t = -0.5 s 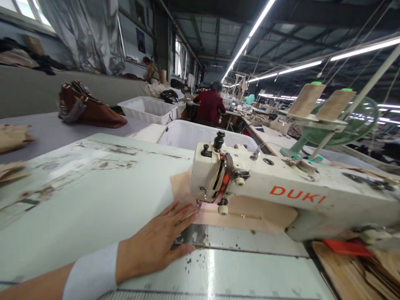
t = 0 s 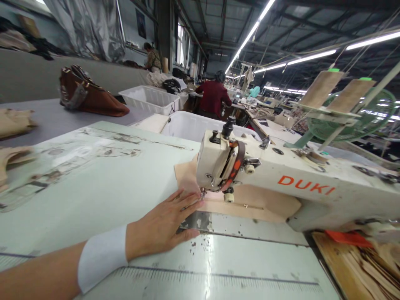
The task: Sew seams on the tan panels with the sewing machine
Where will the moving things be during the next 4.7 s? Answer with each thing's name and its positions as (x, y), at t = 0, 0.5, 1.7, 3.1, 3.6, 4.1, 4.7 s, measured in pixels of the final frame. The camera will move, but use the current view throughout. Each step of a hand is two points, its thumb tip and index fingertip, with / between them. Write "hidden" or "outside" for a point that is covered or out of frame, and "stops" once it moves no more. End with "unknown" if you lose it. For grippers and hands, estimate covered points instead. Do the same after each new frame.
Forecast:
tan fabric panel with zipper: (235, 203) (235, 201) (232, 196) (236, 266) (234, 270) (235, 295) (235, 297)

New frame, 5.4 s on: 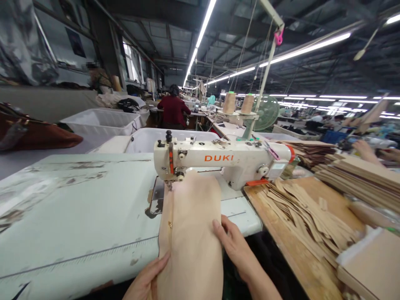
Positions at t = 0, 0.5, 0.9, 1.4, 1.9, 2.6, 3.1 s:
tan fabric panel with zipper: (193, 233) (189, 215) (200, 233) (197, 222) (195, 217) (195, 219) (193, 220)
right hand: (217, 219)/(210, 218) (227, 189)/(215, 189) (234, 192)/(237, 189) (176, 267)/(168, 249) (183, 241)/(182, 246) (175, 250)/(173, 265) (176, 253)/(168, 267)

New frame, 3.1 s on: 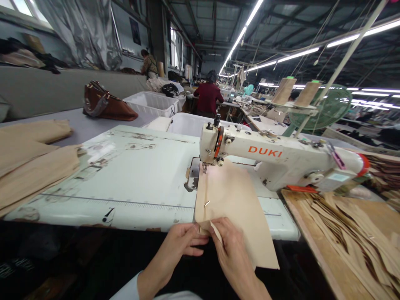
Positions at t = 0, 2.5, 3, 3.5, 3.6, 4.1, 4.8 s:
tan fabric panel with zipper: (231, 205) (224, 182) (224, 182) (224, 183) (223, 186) stops
left hand: (204, 223)/(210, 232) (198, 193)/(206, 170) (197, 192)/(203, 170) (194, 192)/(210, 187) (194, 197)/(209, 188) (196, 207)/(207, 192) (198, 205)/(208, 189)

